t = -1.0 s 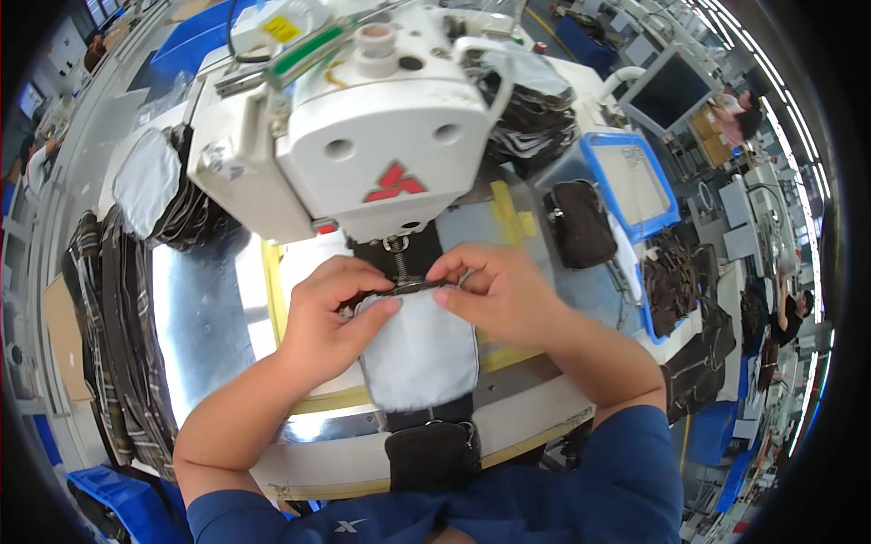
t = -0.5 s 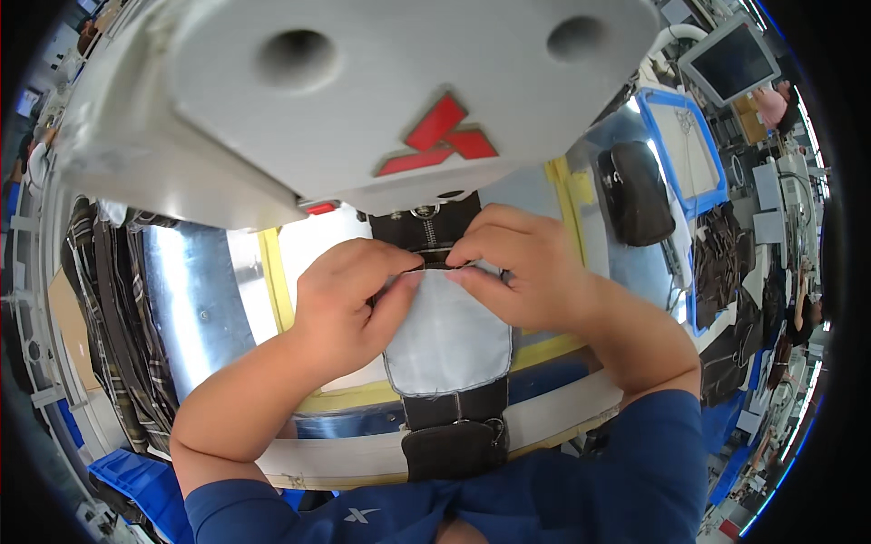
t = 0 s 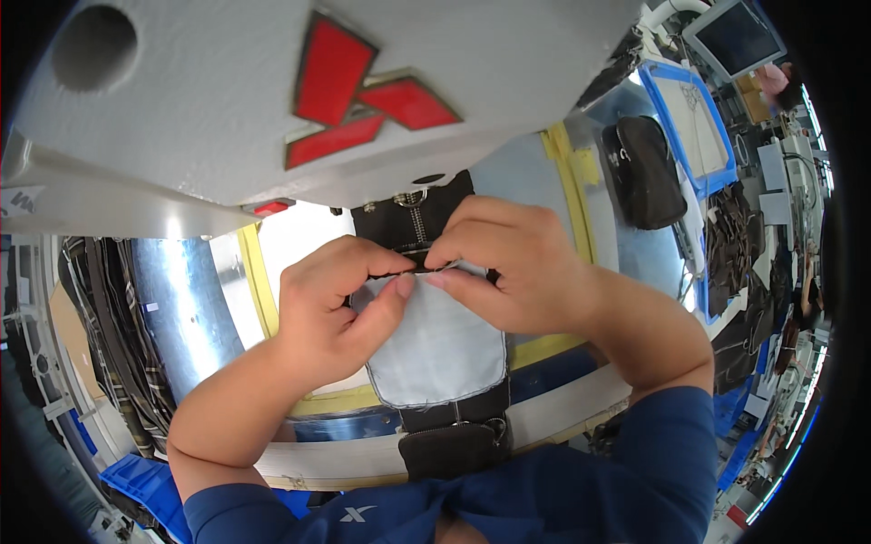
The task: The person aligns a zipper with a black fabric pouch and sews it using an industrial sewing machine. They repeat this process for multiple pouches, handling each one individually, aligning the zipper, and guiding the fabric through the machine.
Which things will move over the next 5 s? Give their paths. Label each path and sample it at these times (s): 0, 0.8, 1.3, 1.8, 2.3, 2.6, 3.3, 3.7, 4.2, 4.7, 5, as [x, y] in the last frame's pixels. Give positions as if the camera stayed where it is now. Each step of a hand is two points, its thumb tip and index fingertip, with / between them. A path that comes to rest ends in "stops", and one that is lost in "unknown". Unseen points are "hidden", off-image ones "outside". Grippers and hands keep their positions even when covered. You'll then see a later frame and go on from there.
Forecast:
black fabric pouch with light gray lining: [437, 340] [434, 338] [433, 339] [422, 266] [405, 257] [402, 256] [419, 253] [429, 247] [434, 246] [431, 252] [432, 255]
left hand: [400, 282]/[403, 268] [398, 281]/[402, 267] [397, 272]/[392, 263] [365, 200]/[355, 173] [354, 197]/[353, 171] [355, 196]/[347, 171] [363, 198]/[354, 173] [358, 211]/[352, 181] [372, 206]/[366, 177] [353, 212]/[347, 194] [359, 317]/[352, 252]
right hand: [445, 276]/[434, 262] [439, 269]/[434, 258] [435, 260]/[436, 254] [426, 176]/[442, 177] [426, 170]/[439, 169] [430, 173]/[432, 166] [432, 166]/[447, 160] [436, 162]/[450, 161] [440, 159]/[451, 158] [436, 163]/[449, 164] [443, 165]/[453, 165]

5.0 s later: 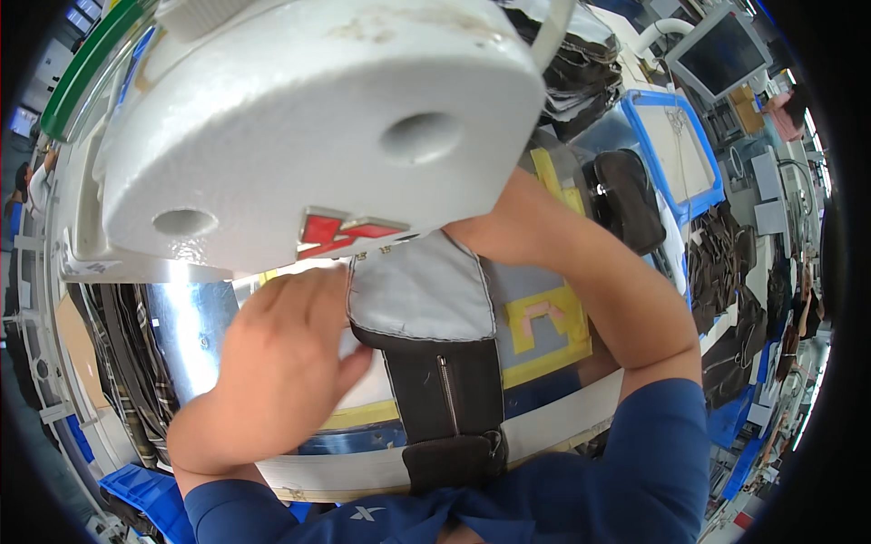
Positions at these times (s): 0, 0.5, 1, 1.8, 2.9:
left hand: [355, 345]/[349, 288] [414, 370]/[435, 285] [399, 371]/[403, 294] [391, 362]/[399, 293] [439, 444]/[465, 413]
right hand: [432, 207]/[442, 205] [431, 203]/[449, 202] [428, 218]/[410, 197] [425, 218]/[417, 202] [447, 215]/[446, 193]

